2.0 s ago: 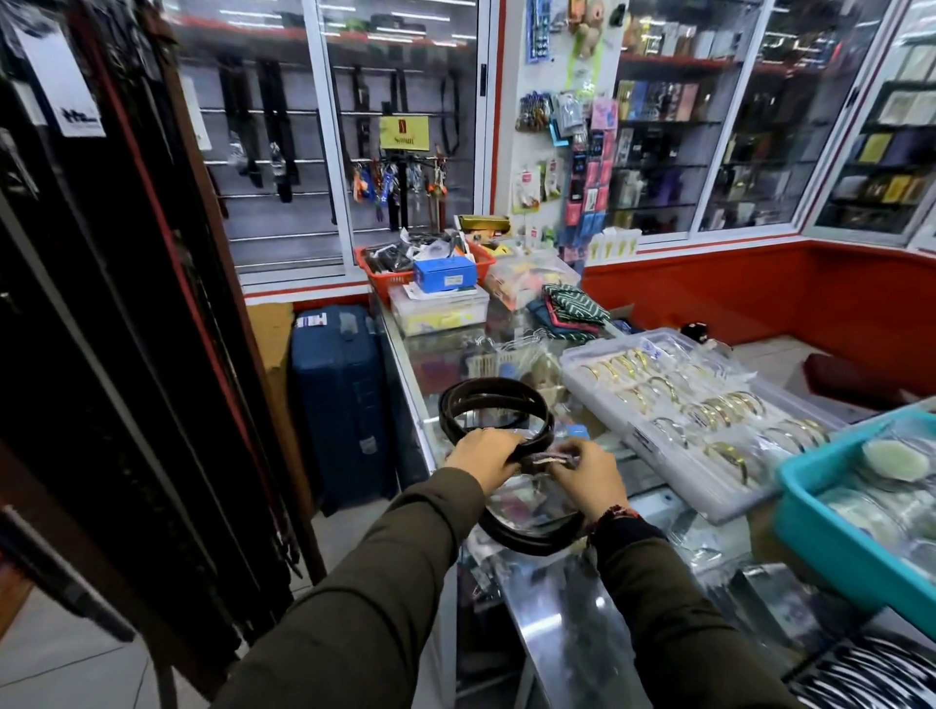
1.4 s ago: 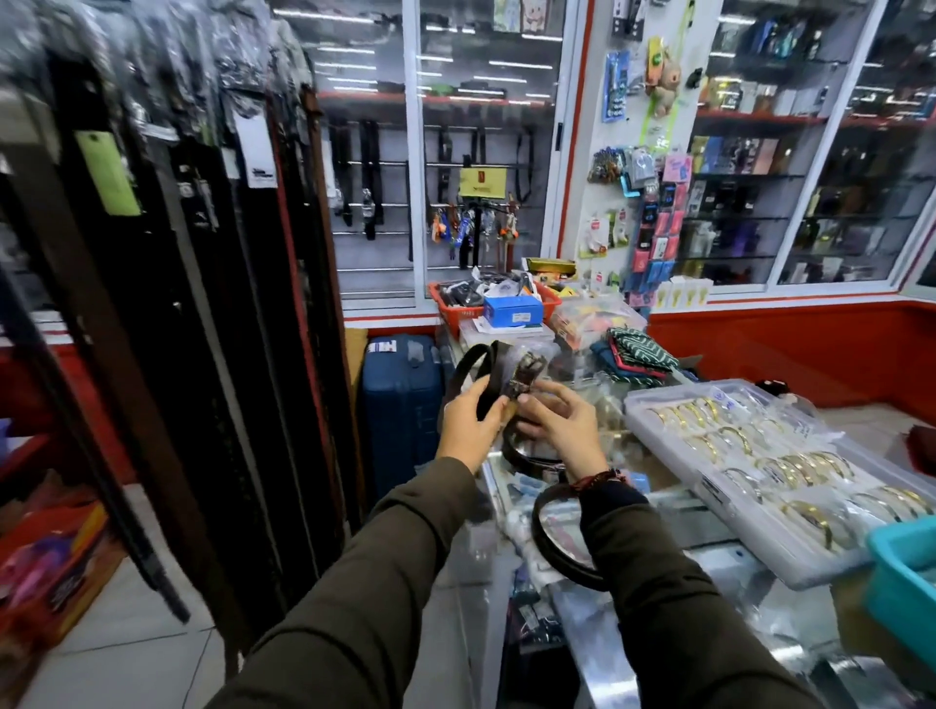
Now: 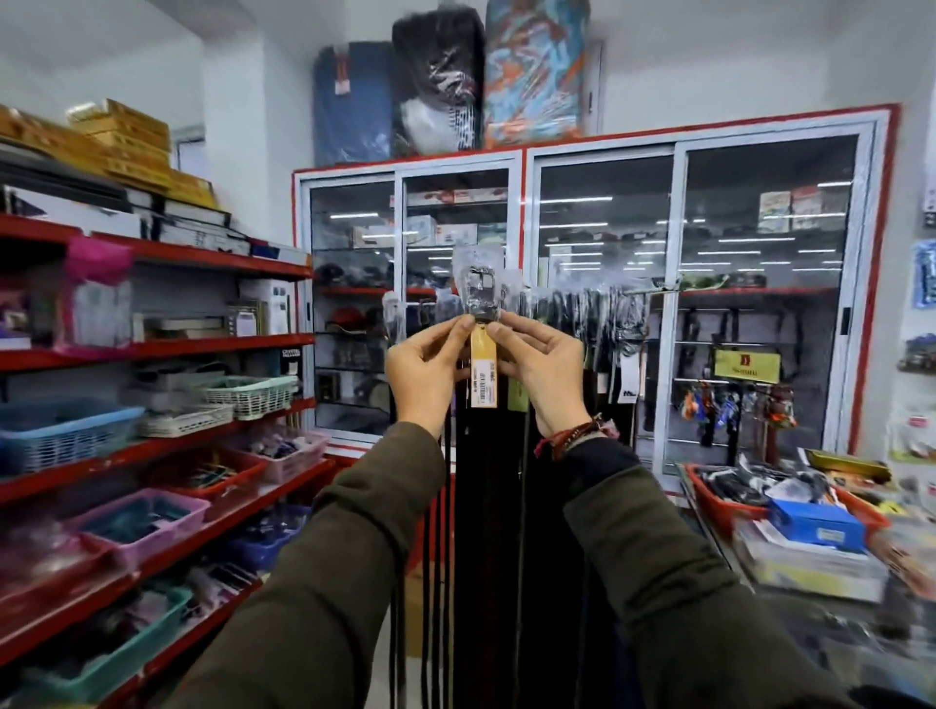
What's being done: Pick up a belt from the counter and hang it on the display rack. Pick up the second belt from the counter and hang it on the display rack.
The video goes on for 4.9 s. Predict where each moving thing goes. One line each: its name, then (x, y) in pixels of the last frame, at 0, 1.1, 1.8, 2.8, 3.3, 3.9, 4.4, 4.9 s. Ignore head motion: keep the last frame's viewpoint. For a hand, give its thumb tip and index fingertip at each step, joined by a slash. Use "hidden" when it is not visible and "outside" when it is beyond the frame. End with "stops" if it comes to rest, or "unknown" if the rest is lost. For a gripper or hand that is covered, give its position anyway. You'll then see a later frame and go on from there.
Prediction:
dark belt with yellow tag: (483, 468) (472, 502) (472, 502) (472, 502) (472, 502) (472, 502) hidden hidden
dark belt with yellow and white tag: outside outside outside outside outside (608, 610) (491, 490) (476, 477)
left hand: (469, 322)/(470, 320) (524, 463)/(518, 423) outside outside outside/(777, 694) (596, 488)/(583, 478) (483, 337)/(483, 338) (472, 354)/(465, 353)
right hand: (493, 333)/(497, 319) (591, 466)/(598, 425) outside outside outside/(812, 672) (620, 486)/(613, 461) (501, 341)/(502, 323) (500, 354)/(495, 339)

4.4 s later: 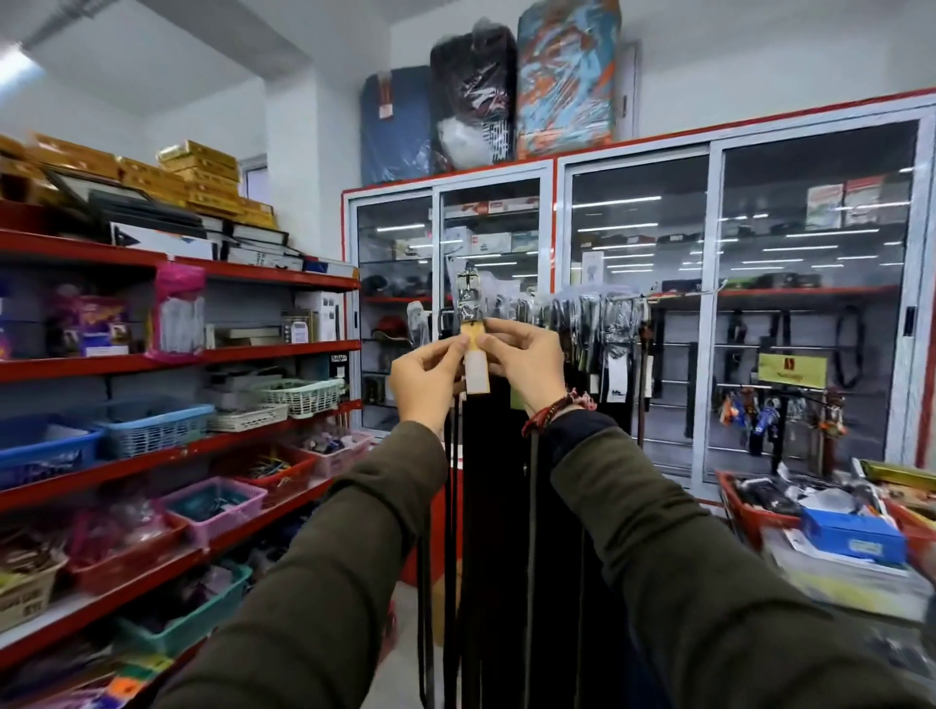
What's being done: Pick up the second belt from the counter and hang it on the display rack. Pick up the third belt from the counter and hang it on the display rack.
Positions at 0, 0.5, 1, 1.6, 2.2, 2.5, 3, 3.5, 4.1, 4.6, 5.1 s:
black belt with wrapped buckle: outside outside outside outside outside outside (774, 646) (694, 547) (678, 465) (671, 466) (663, 463)
left hand: (464, 341)/(467, 342) (463, 356)/(460, 356) (536, 536)/(523, 487) outside/(763, 660) outside outside (765, 612)/(746, 590) (678, 451)/(665, 431) (661, 339)/(651, 339) (651, 340)/(640, 339) (636, 347)/(629, 347)
right hand: (481, 345)/(486, 329) (488, 356)/(486, 343) (562, 523)/(573, 484) outside outside outside (782, 621)/(790, 594) (696, 456)/(701, 427) (678, 347)/(678, 333) (669, 343)/(669, 328) (654, 352)/(656, 336)

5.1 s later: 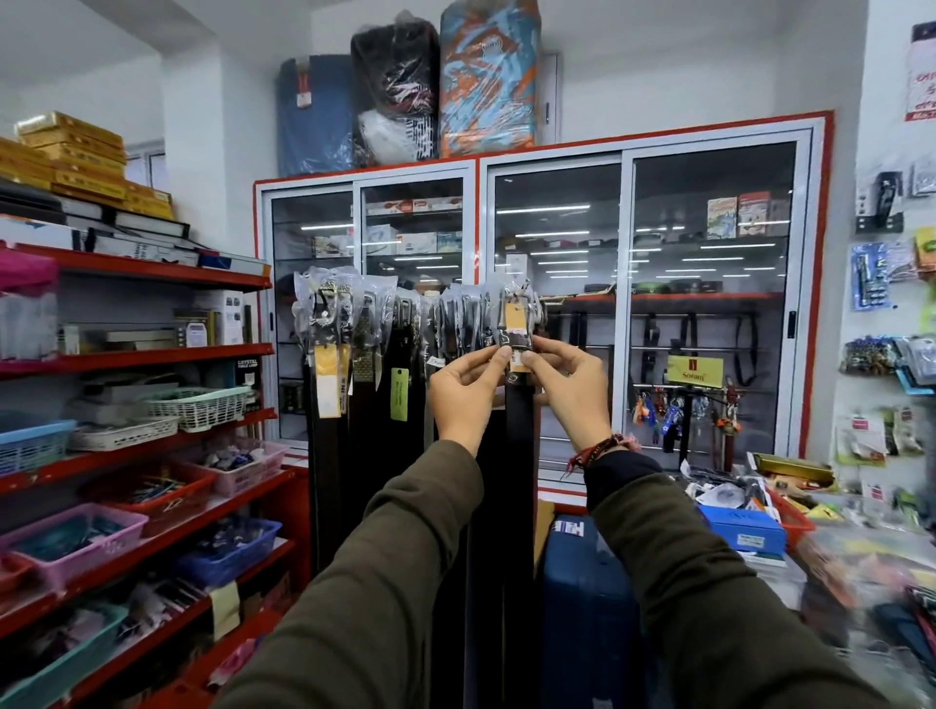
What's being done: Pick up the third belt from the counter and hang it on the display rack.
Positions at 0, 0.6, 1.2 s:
black belt with wrapped buckle: (518, 482) (491, 457) (491, 457)
left hand: (506, 351)/(502, 350) (492, 371)/(495, 313) (407, 358)/(400, 299)
right hand: (526, 356)/(532, 338) (507, 371)/(516, 322) (437, 372)/(447, 326)

